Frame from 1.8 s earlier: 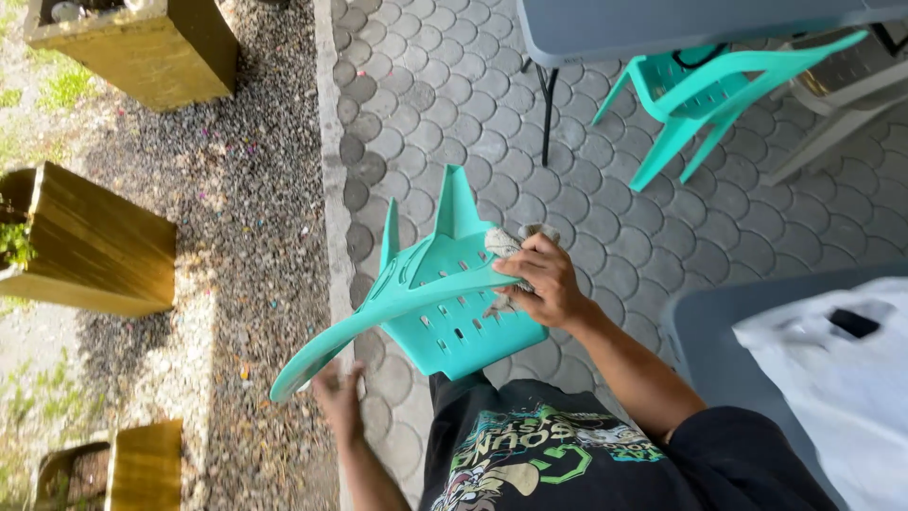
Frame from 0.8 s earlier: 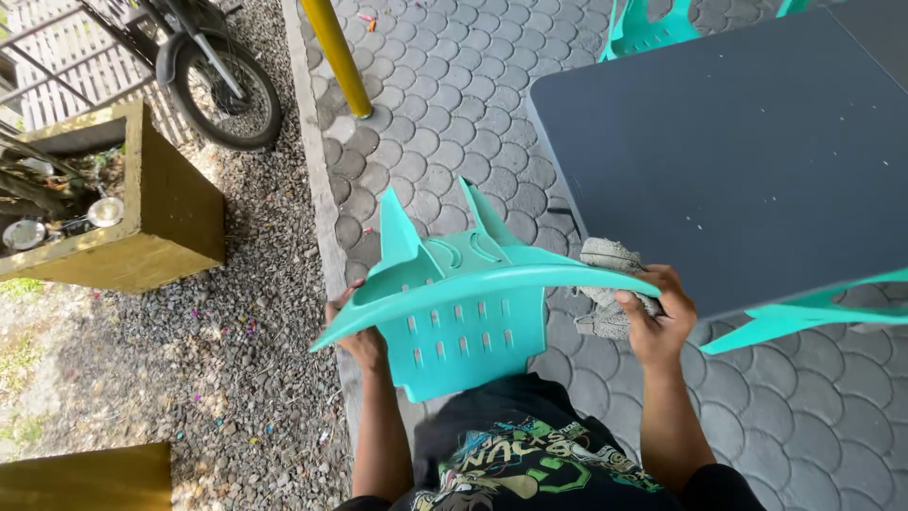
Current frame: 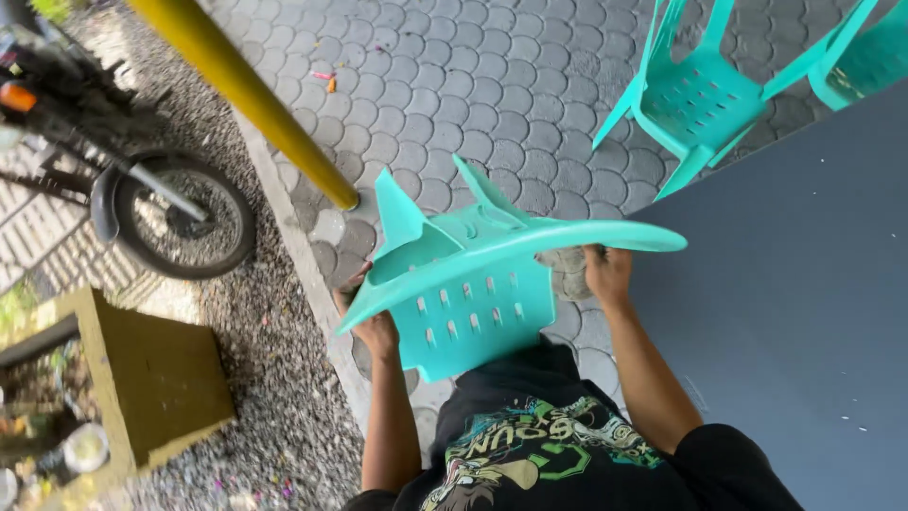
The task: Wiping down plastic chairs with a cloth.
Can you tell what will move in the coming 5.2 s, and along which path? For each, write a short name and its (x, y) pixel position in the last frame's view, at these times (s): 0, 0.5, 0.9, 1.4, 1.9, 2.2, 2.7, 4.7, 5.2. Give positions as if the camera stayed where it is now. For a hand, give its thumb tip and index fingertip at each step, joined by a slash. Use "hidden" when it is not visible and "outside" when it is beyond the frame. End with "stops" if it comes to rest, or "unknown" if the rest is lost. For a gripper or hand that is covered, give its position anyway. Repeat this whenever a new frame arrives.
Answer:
teal plastic chair: (461, 291) (474, 58) outside outside outside outside outside hidden outside
grey-beige cloth: (567, 273) (565, 103) outside outside outside outside outside hidden outside
left hand: (373, 285)/(366, 281) (407, 44)/(398, 46) outside outside outside outside outside unknown
right hand: (575, 239)/(577, 238) (585, 70)/(582, 93) outside outside outside outside outside unknown

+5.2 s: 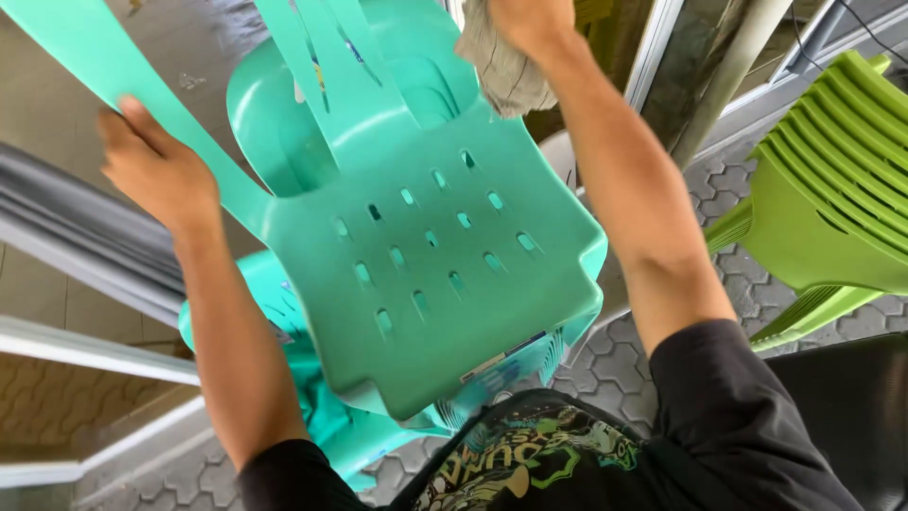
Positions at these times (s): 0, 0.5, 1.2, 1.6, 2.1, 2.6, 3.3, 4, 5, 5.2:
teal plastic chair: (414, 213) (420, 212) (628, 311) hidden hidden hidden hidden hidden hidden hidden
grey-beige cloth: (504, 68) (520, 177) outside outside outside outside hidden hidden hidden hidden
left hand: (125, 105)/(148, 129) (308, 202)/(302, 232) outside outside outside outside unknown
right hand: (468, 14)/(491, 25) (502, 145)/(514, 138) outside outside outside outside unknown

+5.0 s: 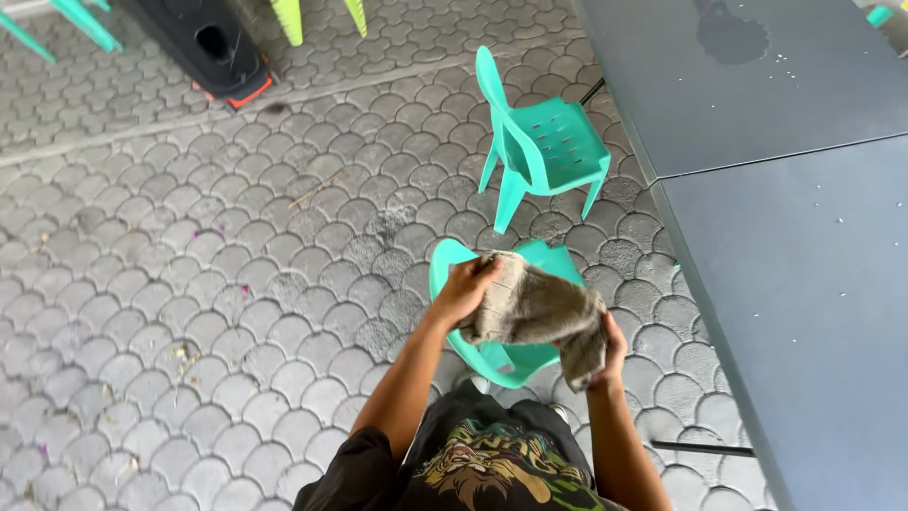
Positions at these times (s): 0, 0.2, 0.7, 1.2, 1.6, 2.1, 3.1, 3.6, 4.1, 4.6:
grey-beige cloth: (539, 309) (569, 325) (516, 335) (485, 310) (560, 279) (523, 261) (466, 331) (469, 332) (466, 324) (476, 335)
teal plastic chair: (504, 348) (504, 348) (504, 348) (504, 348) (504, 348) (504, 321) stops
left hand: (505, 263)/(503, 276) (569, 310)/(551, 308) (508, 337)/(488, 311) (483, 307)/(459, 299) (468, 284)/(429, 274) (451, 300)/(432, 295) (442, 296)/(418, 286) stops
right hand: (602, 303)/(574, 293) (575, 305)/(562, 289) (522, 327)/(518, 302) (506, 332)/(508, 283) (555, 273)/(565, 273) (539, 261)/(536, 249) (469, 341)/(466, 324) (476, 338)/(470, 331) (464, 330)/(460, 316) (476, 339)/(461, 329)

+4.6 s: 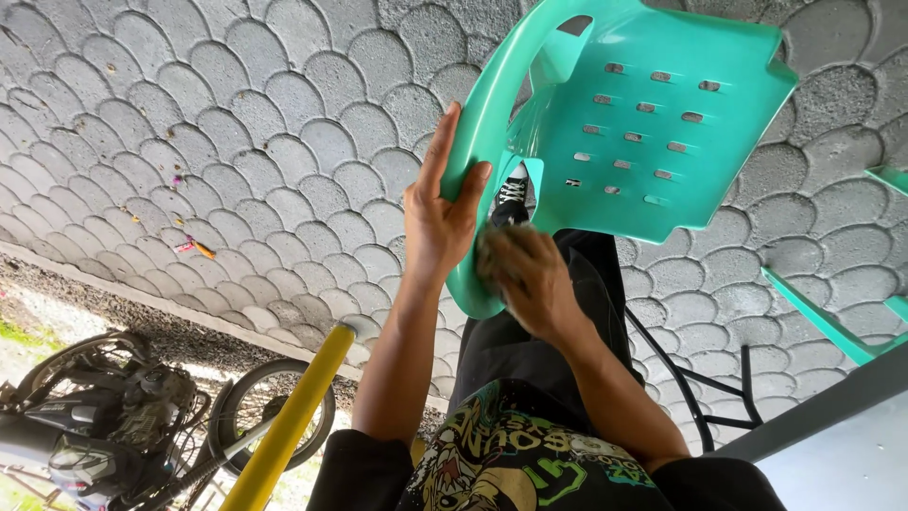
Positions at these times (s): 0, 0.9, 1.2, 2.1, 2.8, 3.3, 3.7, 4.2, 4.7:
grey-beige cloth: (497, 255) (517, 154) (532, 41) (594, 60) (617, 116) (603, 106) (486, 223) (543, 146) (527, 174)
teal plastic chair: (585, 131) (585, 125) (595, 132) (602, 102) (590, 123) (577, 138) (571, 132) (581, 142) (582, 154)
left hand: (489, 164)/(455, 107) (470, 164)/(444, 107) (458, 163)/(443, 109) (496, 86)/(475, 54) (498, 88)/(491, 51) (478, 175)/(458, 132) (456, 156)/(452, 122) (455, 163)/(456, 138) (468, 234)/(435, 179)
right hand: (493, 260)/(482, 224) (517, 158)/(528, 116) (526, 70)/(549, 14) (609, 86)/(584, 53) (627, 123)/(614, 104) (591, 131)/(613, 90) (492, 260)/(485, 205) (558, 150)/(545, 129) (519, 173)/(531, 133)

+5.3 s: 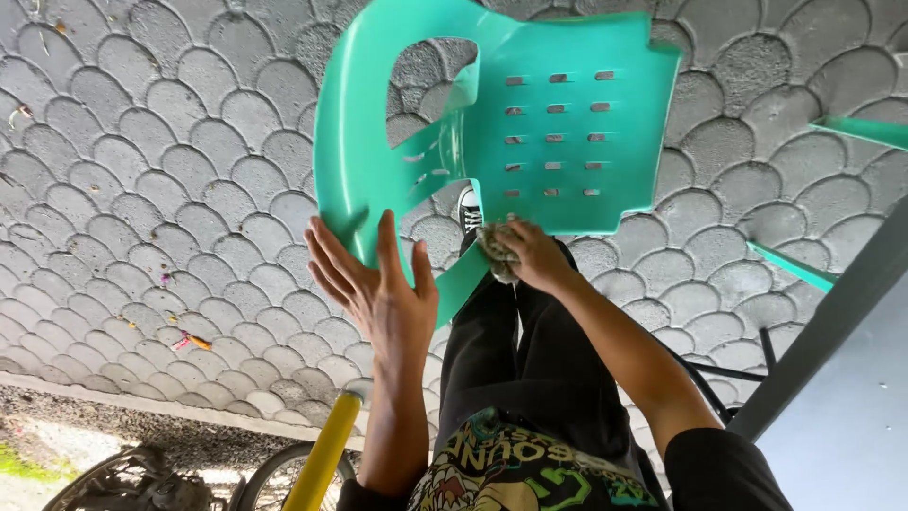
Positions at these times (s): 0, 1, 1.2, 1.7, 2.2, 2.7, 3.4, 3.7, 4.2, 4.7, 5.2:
grey-beige cloth: (498, 248) (642, 161) (608, 193) (553, 234) (480, 226) (565, 213) (574, 190) (453, 252) (576, 177) (495, 254) (476, 122)
teal plastic chair: (497, 139) (486, 177) (454, 192) (391, 208) (359, 197) (350, 208) (332, 212) (355, 216) (362, 223) (389, 220) (383, 169)
left hand: (421, 245)/(390, 215) (447, 277)/(441, 277) (433, 255)/(425, 248) (431, 186)/(412, 168) (416, 197)/(387, 191) (403, 214)/(372, 212) (380, 227)/(350, 224) (415, 213)/(389, 204) (411, 233)/(389, 217) (445, 178)/(410, 161) (512, 254)/(472, 201)
right hand: (509, 267)/(493, 240) (615, 131)/(660, 115) (570, 172)/(614, 141) (522, 233)/(556, 200) (476, 240)/(467, 226) (556, 220)/(555, 207) (570, 193)/(572, 183) (462, 257)/(458, 240) (576, 199)/(571, 185) (466, 276)/(501, 232) (456, 152)/(472, 114)

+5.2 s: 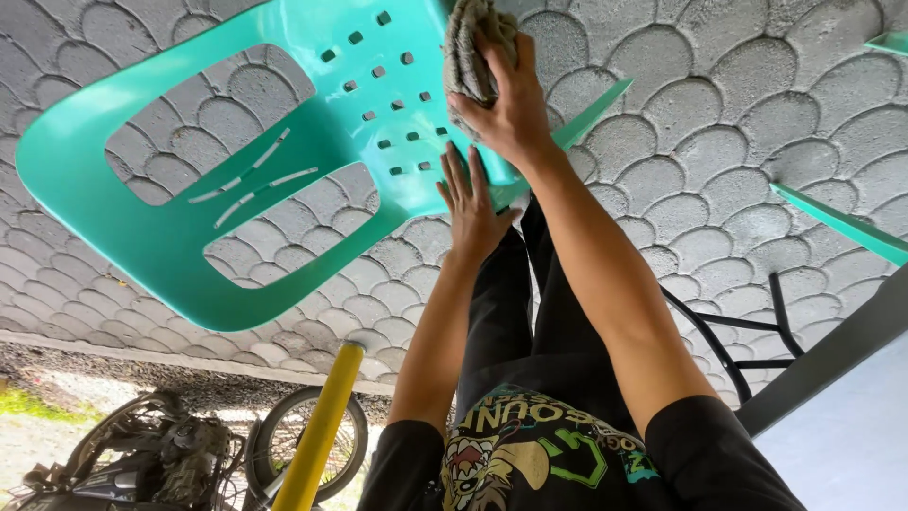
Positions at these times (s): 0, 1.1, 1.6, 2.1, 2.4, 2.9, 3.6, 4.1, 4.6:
grey-beige cloth: (475, 50) (436, 54) outside (553, 21) (580, 18) (369, 27) (403, 87) (451, 12) outside
teal plastic chair: (362, 114) (264, 37) outside outside outside outside outside outside (322, 17)
left hand: (517, 208)/(471, 148) (360, 11)/(300, 24) outside outside outside outside outside (366, 108)/(347, 113) (358, 130)/(378, 106)
right hand: (451, 90)/(469, 39) (396, 120)/(398, 95) (526, 28)/(541, 22) (543, 41)/(555, 42) (564, 36)/(575, 28) (359, 53)/(352, 21) (345, 106)/(384, 69) (381, 15)/outside outside

